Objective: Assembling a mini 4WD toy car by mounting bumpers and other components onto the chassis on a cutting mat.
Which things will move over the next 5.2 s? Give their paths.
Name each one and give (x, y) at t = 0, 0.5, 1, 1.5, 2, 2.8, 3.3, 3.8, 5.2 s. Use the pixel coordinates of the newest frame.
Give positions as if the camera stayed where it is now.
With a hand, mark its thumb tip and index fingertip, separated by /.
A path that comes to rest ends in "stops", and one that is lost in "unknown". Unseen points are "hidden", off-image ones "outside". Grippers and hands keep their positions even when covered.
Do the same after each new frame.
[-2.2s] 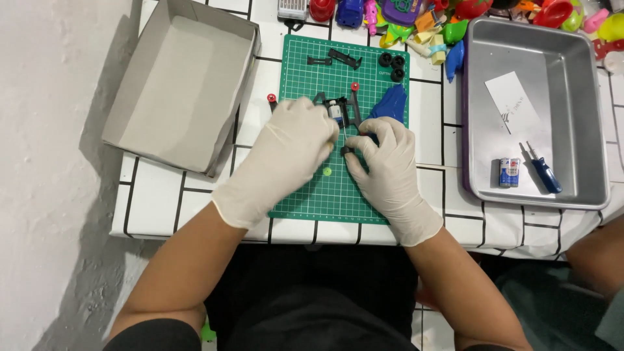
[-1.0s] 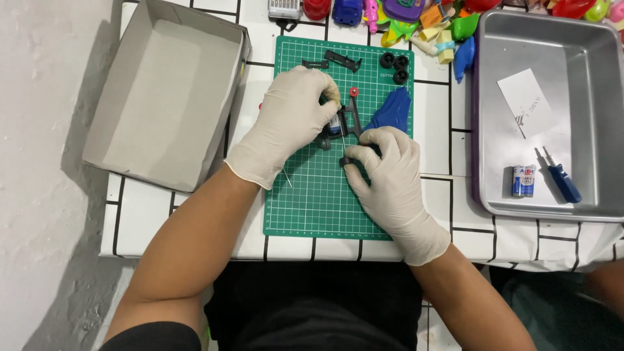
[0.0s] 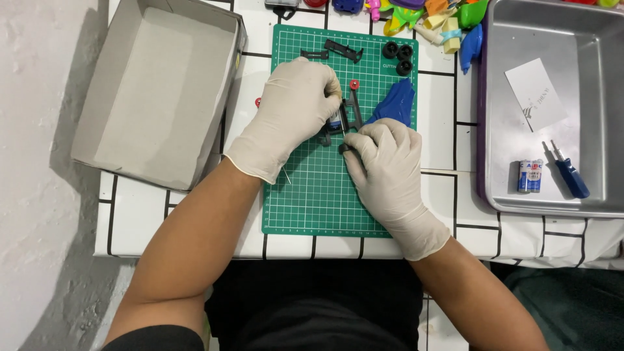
black toy car chassis with red rollers: (331, 124) (329, 124) (311, 117) (298, 79) (323, 74) (328, 75) (332, 77) (334, 81) (322, 30)
small light green gear: hidden hidden (320, 72) (292, 34) hidden hidden hidden hidden (289, 30)
metal axle with black wheel attached: (344, 147) (344, 145) (358, 104) (347, 44) (368, 43) (375, 47) (380, 45) (377, 50) outside
left hand: (329, 97)/(330, 110) (325, 97)/(326, 113) (314, 73)/(324, 65) (291, 41)/(288, 25) (315, 47)/(311, 21) (324, 57)/(322, 29) (328, 61)/(328, 29) (327, 62)/(330, 31) (299, 35)/(274, 1)
right hand: (347, 147)/(348, 138) (349, 143)/(352, 132) (367, 102)/(365, 89) (341, 58)/(350, 21) (367, 48)/(372, 22) (375, 57)/(381, 25) (383, 55)/(388, 22) (379, 61)/(384, 31) (358, 71)/(377, 29)

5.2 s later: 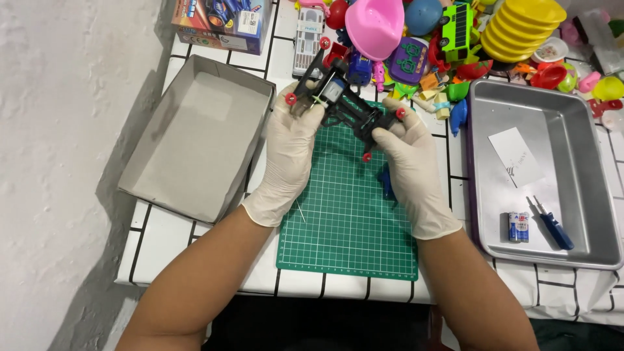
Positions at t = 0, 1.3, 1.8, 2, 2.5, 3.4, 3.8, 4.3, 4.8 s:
black toy car chassis with red rollers: (346, 102) (374, 162) (343, 117) (341, 117) (334, 111) (337, 108) (337, 109) stops
small light green gear: (318, 99) (366, 191) (354, 146) (353, 146) (350, 138) (351, 144) (352, 146) stops
metal axle with black wheel attached: (338, 67) (338, 174) (321, 150) (321, 150) (318, 147) hidden hidden hidden hidden
black toy wheel: hidden hidden (406, 127) (407, 127) (366, 135) (366, 143) stops
left hand: (327, 105)/(310, 80) (372, 152)/(395, 171) (336, 112)/(362, 105) (338, 112)/(360, 104) (331, 108)/(350, 97) (342, 110)/(351, 100) (348, 113)/(353, 101) (354, 116)/(357, 101) (356, 120)/(358, 107)
right hand: (370, 132)/(385, 102) (393, 129)/(399, 107) (399, 133)/(411, 122) (404, 131)/(409, 120) (367, 144)/(364, 119) (369, 144)/(367, 125) (370, 144)/(367, 129) (370, 143)/(368, 128) (367, 144)/(364, 133)

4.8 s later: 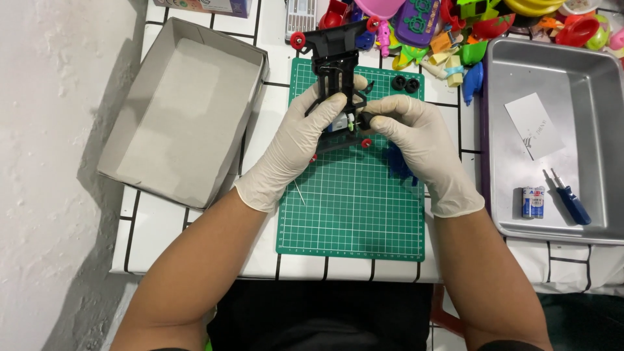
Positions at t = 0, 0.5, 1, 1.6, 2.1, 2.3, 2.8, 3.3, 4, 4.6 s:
left hand: (357, 91)/(359, 75) (354, 94)/(358, 80) (356, 95)/(360, 82) (356, 96)/(362, 84) (354, 93)/(363, 83) (342, 85)/(366, 79) (336, 81)/(361, 78) (319, 77)/(353, 76) (324, 77)/(357, 76) (326, 81)/(354, 78)
right hand: (370, 118)/(366, 105) (366, 120)/(363, 108) (364, 122)/(363, 110) (361, 125)/(361, 113) (363, 119)/(362, 105) (365, 117)/(363, 104) (368, 115)/(365, 102) (360, 128)/(355, 107) (363, 123)/(359, 109) (357, 125)/(357, 129)

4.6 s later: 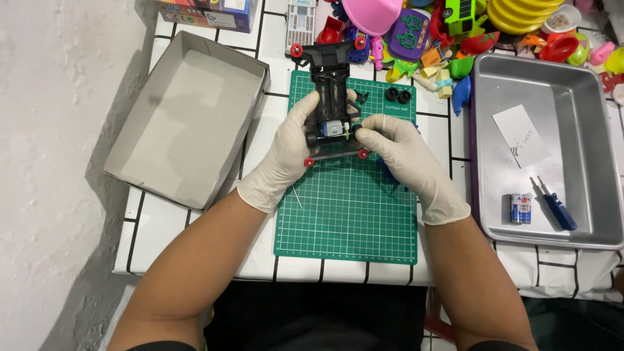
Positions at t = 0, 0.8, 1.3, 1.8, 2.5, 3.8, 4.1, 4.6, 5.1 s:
black toy car chassis with red rollers: (331, 99) (328, 99) (331, 101) (334, 101) (332, 101) (332, 100) (311, 84) (273, 63) (273, 67)
small light green gear: (347, 133) (345, 132) (346, 135) (348, 137) (349, 135) (355, 130) (340, 107) (309, 74) (310, 79)
metal axle with black wheel attached: (311, 139) (310, 139) hidden hidden (312, 142) (320, 143) (310, 127) (288, 108) (286, 112)
black toy wheel: (357, 131) (355, 130) (355, 133) (358, 135) (360, 134) (366, 127) (350, 101) (317, 63) (317, 69)
thin metal axle rod: (297, 198) (297, 198) (297, 198) (297, 198) (297, 198) (297, 198) (297, 198) (297, 198) (310, 170)
left hand: (323, 92)/(349, 90) (325, 84)/(347, 87) (330, 85)/(349, 90) (330, 89)/(351, 95) (323, 88)/(355, 92) (319, 87)/(352, 85) (293, 72)/(327, 61) (243, 64)/(275, 46) (247, 65)/(276, 37)
right hand: (353, 133)/(353, 137) (357, 132)/(350, 124) (359, 129)/(355, 136) (362, 126)/(358, 145) (373, 118)/(357, 136) (388, 105)/(366, 138) (391, 106)/(385, 105) (286, 204)/(301, 186) (318, 176)/(329, 171)

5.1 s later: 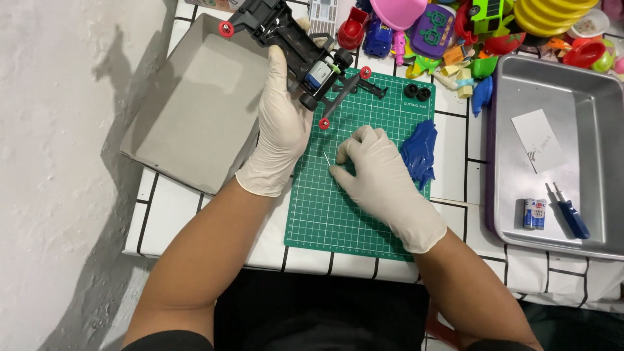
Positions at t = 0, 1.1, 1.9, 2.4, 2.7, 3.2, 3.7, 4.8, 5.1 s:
black toy car chassis with red rollers: (298, 54) (329, 69) (331, 73) (346, 89) (364, 128) (367, 148) (373, 152) (367, 154) (367, 154)
small light green gear: (335, 68) (349, 82) (348, 98) (352, 120) (363, 158) (359, 175) (370, 176) stops
metal axle with black wheel attached: (308, 101) (324, 113) hidden hidden hidden hidden hidden hidden hidden
black toy wheel: (343, 59) (356, 76) (356, 93) (360, 120) (371, 160) (365, 177) (378, 177) stops
black toy wheel: (410, 92) (410, 92) (410, 92) (410, 92) (410, 92) (410, 92) (410, 92) (399, 89) (385, 98)
thin metal axle rod: (329, 162) (342, 160) (351, 157) (405, 118) (461, 80) (475, 79) (482, 82) (438, 97) (423, 102)
left hand: (273, 50)/(303, 24) (311, 70)/(326, 38) (315, 64)/(331, 45) (343, 76)/(349, 65) (363, 115)/(360, 117) (356, 133)/(346, 133) (363, 139)/(346, 119) (398, 101)/(411, 80) (385, 103)/(400, 82)
right hand: (333, 169)/(344, 164) (347, 164)/(355, 170) (359, 155)/(363, 161) (401, 129)/(395, 125) (450, 94)/(452, 76) (462, 93)/(460, 82) (463, 93)/(461, 84) (454, 98)/(450, 96) (416, 109)/(407, 105)

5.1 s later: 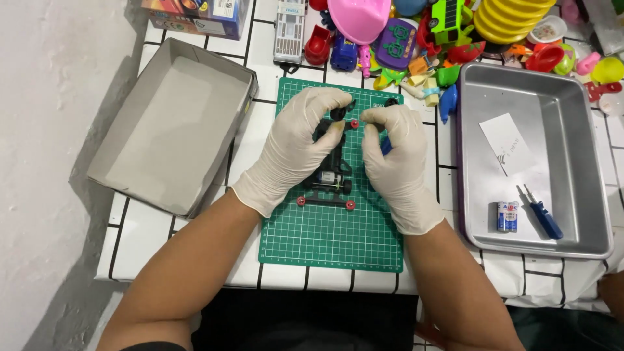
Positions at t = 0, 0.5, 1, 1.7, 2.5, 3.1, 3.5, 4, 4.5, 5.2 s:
black toy wheel: (338, 112) (331, 114) (334, 114) (335, 116) (342, 123) (334, 110) (343, 124) (347, 132) (352, 122) (407, 103)
thin metal axle rod: (359, 119) (351, 120) (349, 124) (352, 125) (356, 128) (360, 102) (350, 109) (337, 118) (337, 113) hidden
left hand: (340, 117)/(351, 97) (337, 117)/(345, 96) (335, 118)/(347, 97) (342, 118)/(353, 93) (348, 126)/(361, 100) (341, 117)/(342, 91) (354, 126)/(358, 113) (329, 104)/(334, 99) (331, 103)/(334, 106) (325, 126)/(313, 134)
right hand: (373, 121)/(362, 118) (367, 125)/(358, 119) (361, 127)/(352, 122) (365, 127)/(355, 123) (368, 131)/(357, 128) (366, 119)/(395, 75) (340, 128)/(351, 116) (347, 130)/(348, 120) (348, 129)/(357, 107) (399, 108)/(405, 85)

